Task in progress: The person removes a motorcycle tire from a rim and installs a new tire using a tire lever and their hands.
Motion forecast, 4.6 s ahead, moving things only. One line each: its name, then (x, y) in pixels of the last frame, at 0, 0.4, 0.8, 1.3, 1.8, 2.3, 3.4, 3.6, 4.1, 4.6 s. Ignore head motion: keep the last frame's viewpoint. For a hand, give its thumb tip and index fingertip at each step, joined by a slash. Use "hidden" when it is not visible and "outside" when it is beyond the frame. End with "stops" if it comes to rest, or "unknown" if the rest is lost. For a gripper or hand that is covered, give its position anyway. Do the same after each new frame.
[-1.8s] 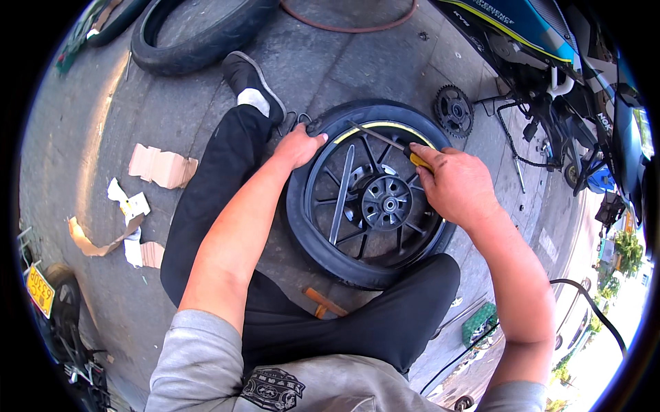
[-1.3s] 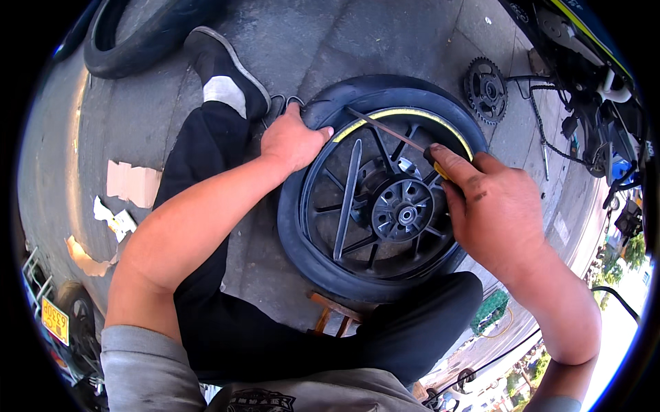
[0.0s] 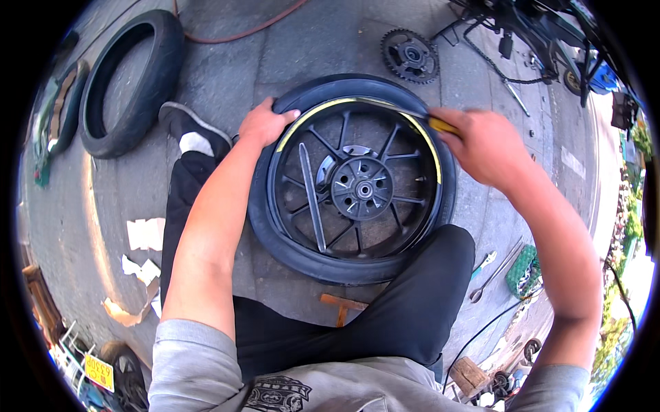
yellow-handled screwdriver: (415, 115) (486, 216) (482, 211) (487, 201) (465, 148) (483, 121) (357, 218) (353, 212) (355, 218) (362, 217)
left hand: (296, 113)/(273, 102) (291, 114)/(268, 100) (293, 108)/(272, 90) (368, 97)/(349, 74) (367, 94)/(351, 73) (360, 96)/(347, 72) (255, 187)/(231, 188) (260, 185)/(233, 183) (266, 186)/(238, 183) (267, 186)/(238, 183)
right hand: (452, 135)/(443, 115) (506, 240)/(503, 221) (506, 245)/(497, 219) (512, 225)/(504, 207) (494, 167)/(494, 166) (492, 123)/(491, 112) (382, 209)/(372, 201) (372, 198)/(367, 193) (375, 204)/(369, 200) (381, 204)/(372, 200)

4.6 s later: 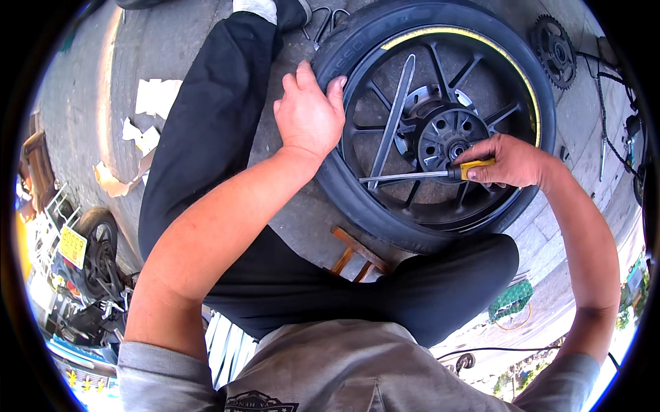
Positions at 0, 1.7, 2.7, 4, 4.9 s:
motorcycle wheel with black tire and yellow rim stripe: (435, 126) (441, 124) (443, 125) (441, 122) (424, 104)
yellow-handled screwdriver: (435, 174) (379, 240) (357, 244) (536, 182) (506, 191)
left hand: (340, 80)/(301, 62) (346, 81)/(307, 61) (350, 80)/(312, 60) (354, 81)/(312, 56) (345, 25)/(302, 16)
right hand: (466, 175)/(455, 162) (362, 294)/(375, 259) (322, 303)/(345, 272) (518, 262)/(537, 239) (488, 210)/(492, 212)

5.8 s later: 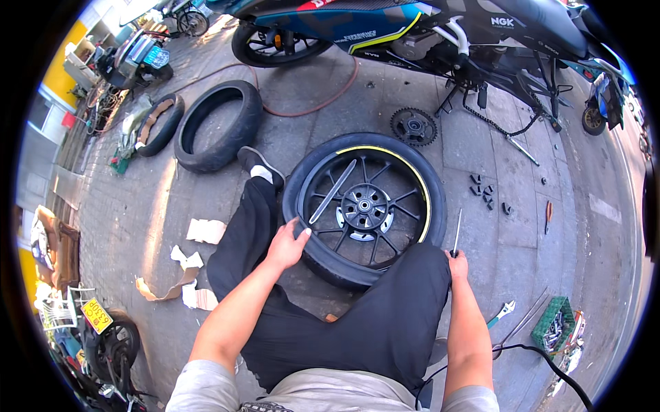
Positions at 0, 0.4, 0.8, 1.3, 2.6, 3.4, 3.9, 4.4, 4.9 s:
motorcycle wheel with black tire and yellow rim stripe: (364, 209) (361, 210) (361, 210) (361, 210) (361, 210) (365, 209) (366, 160) (322, 176) (320, 146)
yellow-handled screwdriver: (457, 239) (451, 275) (462, 271) (494, 195) (505, 229) stops
flat metal tire lever: (332, 191) (332, 191) (332, 191) (332, 191) (461, 190) (458, 229) stops
left hand: (305, 232)/(292, 216) (168, 311)/(180, 320) (101, 256)/(123, 276) (297, 217)/(288, 209) (361, 206)/(354, 210) (421, 184)/(411, 197) (351, 134)/(374, 124) (404, 179)/(400, 145) (368, 143)/(382, 121)
right hand: (442, 253)/(455, 252) (450, 296)/(455, 293) (459, 306)/(470, 297) (482, 221)/(485, 212) (443, 212)/(448, 213) (427, 210)/(434, 216) (403, 174)/(437, 123) (405, 183)/(419, 97) (383, 146)/(397, 76)

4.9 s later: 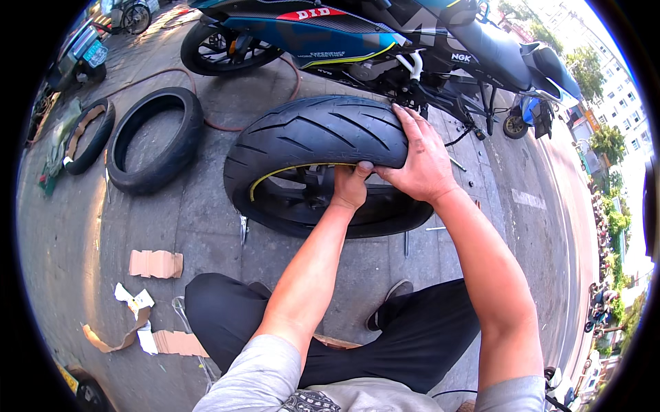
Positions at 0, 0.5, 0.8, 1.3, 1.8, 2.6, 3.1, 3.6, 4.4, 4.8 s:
motorcycle wheel with black tire and yellow rim stripe: (330, 167) (350, 171) (340, 172) (311, 181) (308, 179) (354, 177) (358, 175) (362, 170) (339, 160) (349, 169)
yellow-handled screwdriver: (437, 229) (437, 229) (437, 229) (437, 229) (442, 250) (523, 244) (456, 255) (457, 245) (460, 194) (435, 223)
left hand: (368, 165)/(367, 142) (322, 159)/(340, 137) (304, 160)/(314, 126) (324, 147)/(316, 124) (298, 178)/(307, 164) (381, 162)/(374, 151) (385, 149)/(371, 144) (394, 156)/(385, 139) (375, 149)/(367, 138) (364, 149)/(359, 139)
right hand: (379, 167)/(400, 106) (369, 169)/(398, 111) (454, 221)/(459, 217) (437, 239)/(440, 230) (449, 245)/(450, 240) (524, 279)/(520, 263) (486, 306)/(487, 278) (477, 284)/(477, 258) (493, 211)/(482, 194) (463, 264)/(461, 232)

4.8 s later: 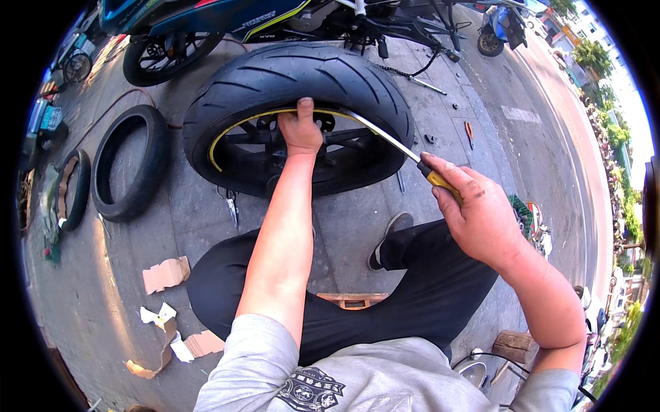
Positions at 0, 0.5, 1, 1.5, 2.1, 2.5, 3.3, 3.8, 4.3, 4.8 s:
motorcycle wheel with black tire and yellow rim stripe: (299, 122) (302, 125) (298, 120) (308, 115) (292, 125) (285, 122) (287, 128) (288, 133) (296, 133) (289, 139)
yellow-handled screwdriver: (407, 152) (450, 187) (438, 164) (411, 168) (385, 123) (343, 66) (382, 104) (385, 119) (419, 108) (409, 135)
left hand: (305, 98)/(303, 89) (283, 108)/(290, 93) (280, 107)/(288, 89) (311, 93)/(306, 83) (345, 93)/(331, 85) (340, 83)/(322, 76) (354, 91)/(336, 82) (360, 111)/(340, 95) (373, 115)/(347, 88) (272, 118)/(300, 90)
right hand: (442, 192)/(431, 156) (485, 225)/(472, 196) (473, 186)/(459, 167) (426, 206)/(427, 174) (435, 159)/(411, 128) (373, 55)/(376, 53) (426, 137)/(395, 96) (441, 164)/(413, 117) (465, 145)/(443, 106) (462, 175)/(444, 141)

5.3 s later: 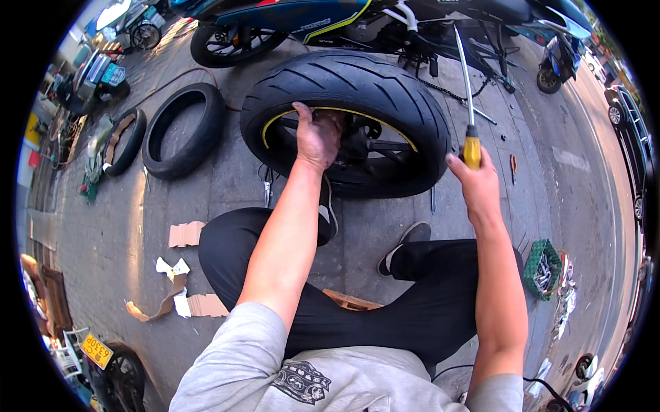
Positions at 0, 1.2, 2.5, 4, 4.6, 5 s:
motorcycle wheel with black tire and yellow rim stripe: (345, 126) (368, 179) (336, 191) (316, 177) stops
yellow-handled screwdriver: (470, 113) (457, 168) (364, 126) (344, 107) (344, 105) (342, 111)
left hand: (288, 102)/(341, 92) (402, 112)/(395, 135) (319, 127)/(309, 136) (320, 137)/(315, 140) stops
right hand: (449, 159)/(464, 154) (441, 187)/(451, 197) (388, 126)/(375, 120) (355, 91)/(354, 98) (347, 87)/(347, 95) (348, 97)/(349, 103)

